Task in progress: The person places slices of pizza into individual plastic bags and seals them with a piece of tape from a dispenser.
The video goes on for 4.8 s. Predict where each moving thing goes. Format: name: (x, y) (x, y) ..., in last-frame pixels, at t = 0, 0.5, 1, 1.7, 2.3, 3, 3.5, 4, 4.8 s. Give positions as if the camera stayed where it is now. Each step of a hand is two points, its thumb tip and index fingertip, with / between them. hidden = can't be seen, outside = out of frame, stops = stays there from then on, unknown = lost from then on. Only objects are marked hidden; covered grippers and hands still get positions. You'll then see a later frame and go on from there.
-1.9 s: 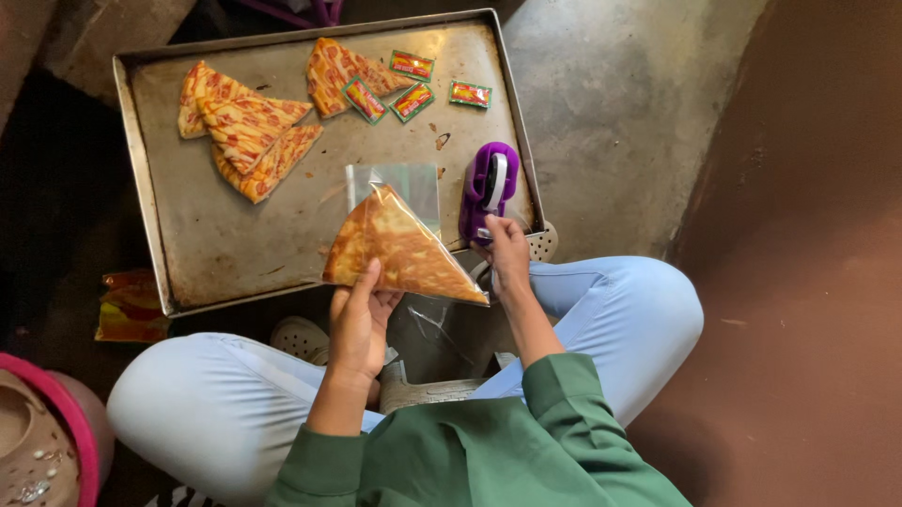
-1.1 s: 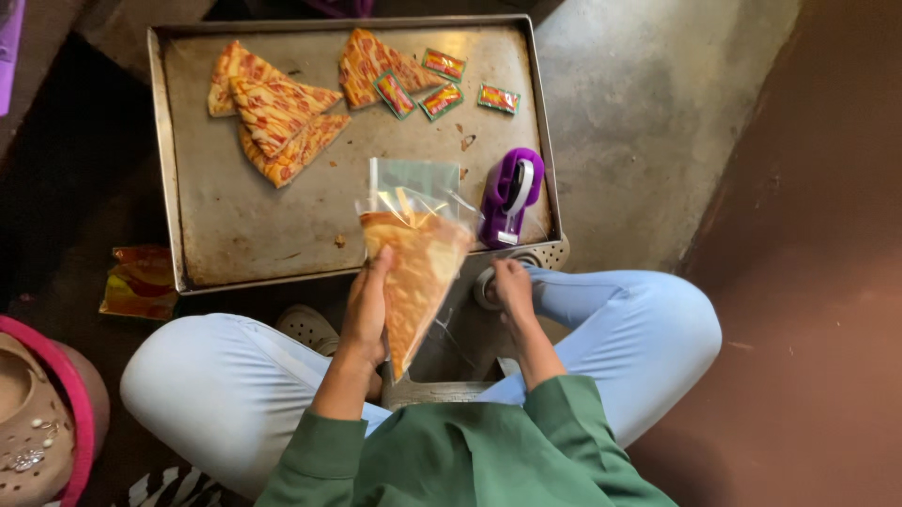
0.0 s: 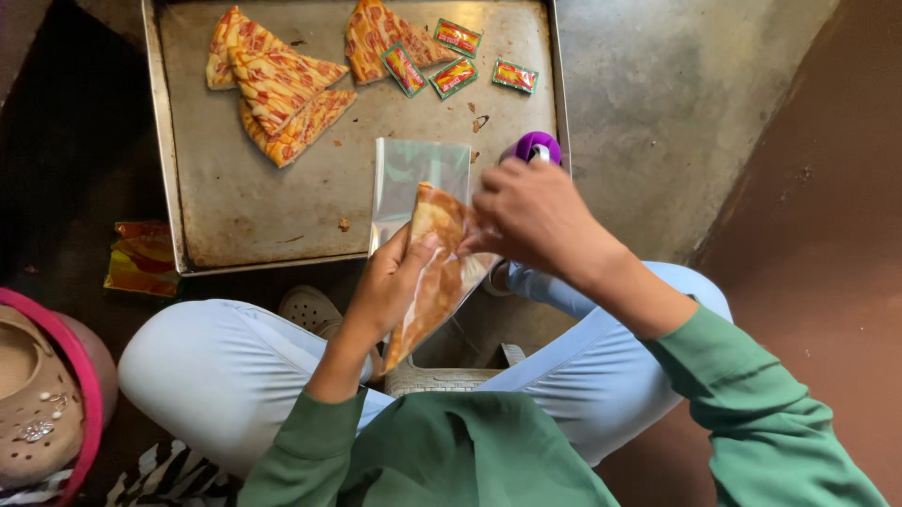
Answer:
bagged pizza slice: (433, 265) (481, 181) (512, 190) (518, 192) (504, 187) (499, 197) (462, 188) (423, 200) (532, 200)
left hand: (434, 244)/(447, 236) (499, 265)/(484, 197) (460, 217)/(392, 147) (470, 230)/(451, 225) (446, 193)/(442, 194) (457, 219)/(452, 206) (402, 206)/(371, 172) (381, 205)/(369, 176) (455, 209)/(451, 214)
right hand: (464, 251)/(489, 224) (479, 219)/(494, 179) (583, 176)/(574, 156) (589, 163)/(570, 169) (589, 149)/(594, 133) (574, 152)/(584, 142) (541, 148)/(548, 130) unknown

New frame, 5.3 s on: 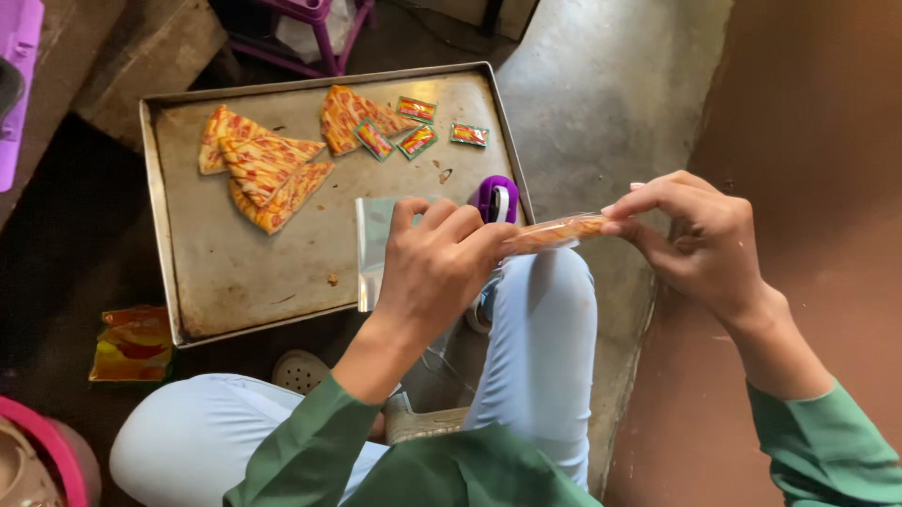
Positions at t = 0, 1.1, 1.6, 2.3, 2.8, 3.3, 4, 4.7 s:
bagged pizza slice: (558, 232) (543, 281) (512, 300) (482, 381) (460, 400) (406, 347) (395, 344) (400, 308)
left hand: (514, 240)/(513, 242) (498, 319)/(479, 324) (454, 276)/(476, 262) (485, 332)/(517, 315) (456, 336)/(479, 325) (388, 315)/(403, 296) (376, 318)/(390, 298) (400, 318)/(405, 287)
right hand: (609, 231)/(617, 221) (586, 337)/(592, 345) (512, 414)/(523, 402) (494, 311)/(491, 313) (479, 327)/(465, 322) (499, 263)/(499, 266) (494, 287)/(494, 295) (411, 309)/(424, 329)

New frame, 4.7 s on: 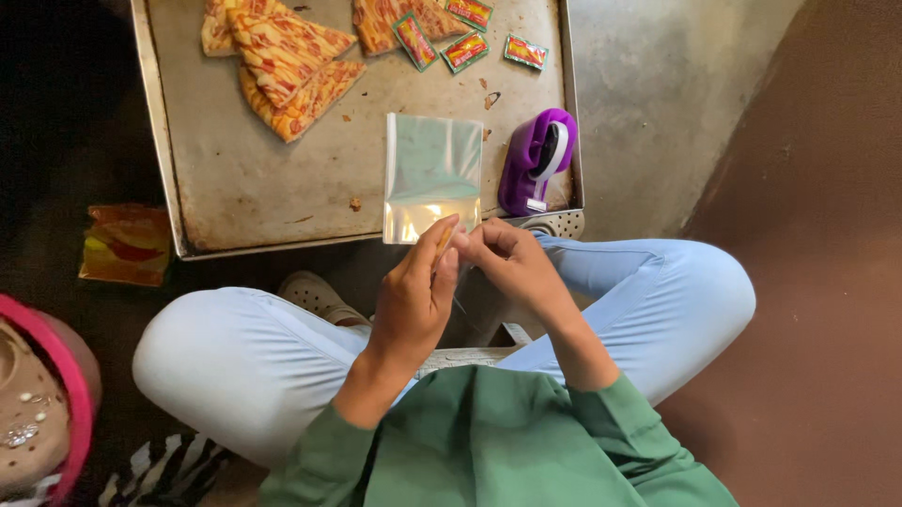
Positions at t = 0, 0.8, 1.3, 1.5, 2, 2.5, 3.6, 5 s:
bagged pizza slice: (447, 246) (483, 244) (429, 241) (424, 241) (416, 236) (416, 216) (422, 212) hidden
left hand: (451, 259)/(458, 225) (451, 272)/(459, 233) (383, 259)/(383, 231) (379, 263)/(377, 231) (377, 265)/(371, 229) (404, 262)/(385, 216) (394, 255)/(380, 212) (105, 78)/(97, 36)
right hand: (456, 248)/(465, 271) (507, 197)/(497, 201) (548, 196)/(547, 203) (541, 198)/(537, 205) (522, 229)/(521, 241) (461, 236)/(453, 248) (447, 264)/(484, 251) (534, 195)/(482, 187)

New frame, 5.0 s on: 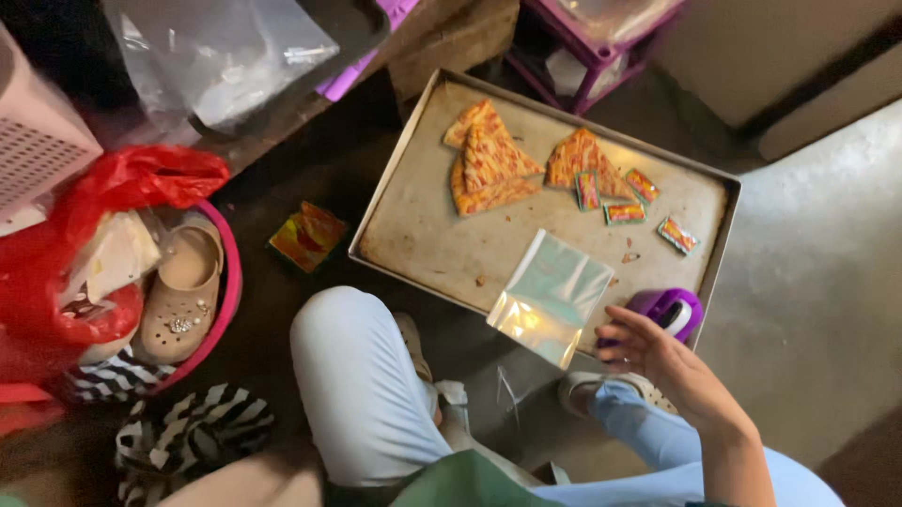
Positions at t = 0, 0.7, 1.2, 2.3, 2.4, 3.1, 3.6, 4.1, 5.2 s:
pizza slice: (493, 156) (493, 156) (493, 156) (493, 156) (493, 156) (493, 156) (493, 156) (493, 156) (521, 156)
clear plastic bag: hidden (558, 293) (555, 294) (542, 316) (552, 327) (530, 358) (602, 351) (617, 340) (399, 38)
left hand: (444, 163)/(449, 141) (520, 311)/(530, 298) (536, 340)/(494, 281) (600, 354)/(626, 330) (596, 368)/(627, 348) (586, 395)/(606, 391) (562, 297)/(592, 269) (563, 312)/(604, 298) (296, 79)/(372, 58)
right hand: (659, 350)/(610, 323) (535, 365)/(534, 355) (560, 336)/(568, 335) (598, 352)/(586, 366) (579, 358)/(565, 366) (518, 377)/(497, 369) (578, 345)/(553, 304) (561, 351)/(562, 320) (482, 141)/(471, 126)

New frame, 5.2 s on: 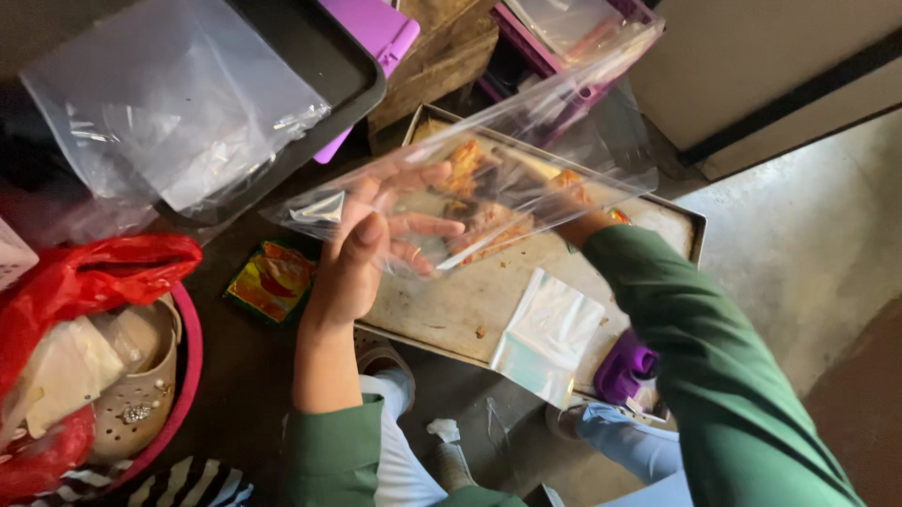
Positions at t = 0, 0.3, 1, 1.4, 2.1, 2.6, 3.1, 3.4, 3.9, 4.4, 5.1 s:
pizza slice: (514, 197) (580, 182) outside (787, 301) (759, 324) (750, 331) (751, 341) (737, 344) (666, 356) (651, 386) (631, 368)
clear plastic bag: (472, 162) (496, 174) (654, 262) (650, 261) (659, 284) (660, 297) (665, 311) (669, 353) (631, 378) (644, 408) (644, 370)
left hand: (373, 228)/(421, 162) (396, 218)/(444, 158) (558, 272)/(605, 250) (545, 257)/(600, 249) (563, 267)/(612, 260) (587, 290)/(624, 270) (594, 293)/(635, 285) (515, 292)/(668, 312) (506, 303)/(665, 316) (524, 297)/(682, 338) (537, 298)/(652, 321)
right hand: (483, 190)/(471, 174) (608, 202)/(594, 190) outside outside/(851, 288) (860, 360)/(816, 309) (848, 359)/(811, 312) (845, 359)/(824, 307) (840, 359)/(804, 313) (743, 357)/(714, 316) (731, 400)/(682, 338) (701, 392)/(671, 337)

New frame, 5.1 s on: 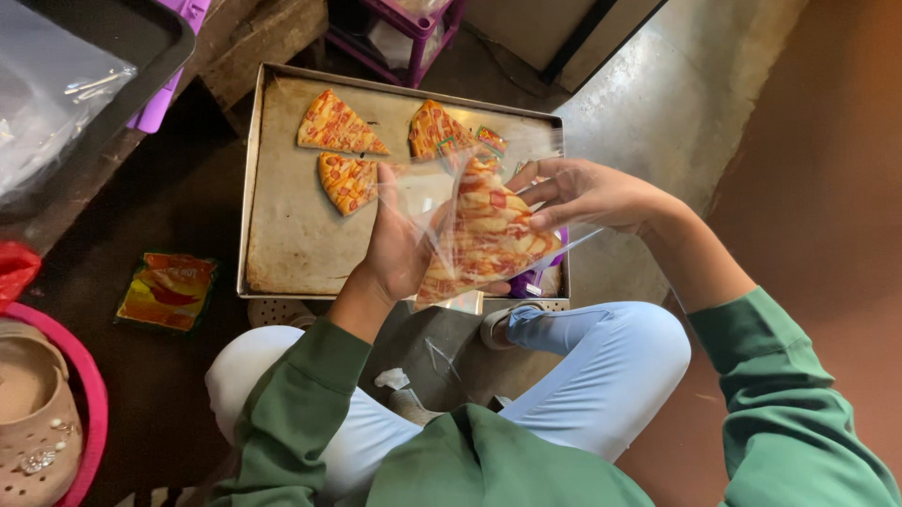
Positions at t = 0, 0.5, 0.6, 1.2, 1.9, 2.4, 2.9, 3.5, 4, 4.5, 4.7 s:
pizza slice: (486, 237) (468, 184) (460, 173) (442, 167) (447, 170) (462, 206) (510, 263) (552, 268) (617, 286) stops
clear plastic bag: (479, 223) (459, 169) (453, 160) (456, 144) (457, 152) (477, 205) (530, 257) (570, 270) (632, 283) (633, 289) (630, 291)
sauce packet: hidden hidden hidden (528, 172) (546, 163) (491, 235) (525, 292) (558, 290) (619, 304) stops
left hand: (367, 182)/(480, 183) (337, 175)/(423, 129) (358, 183)/(432, 136) (340, 185)/(421, 131) (365, 167)/(431, 122) (394, 198)/(461, 164) (443, 244)/(527, 216) (492, 272)/(516, 255) (550, 288)/(570, 287) (554, 296)/(565, 287) (565, 306)/(570, 294)
right hand: (534, 231)/(508, 199) (522, 182)/(510, 147) (514, 179)/(504, 150) (552, 181)/(543, 162) (572, 155)/(555, 156) (532, 229)/(528, 222) (615, 165)/(616, 138) (569, 226)/(563, 227) (632, 250)/(625, 242) (639, 260)/(635, 263) (637, 293)/(640, 277)

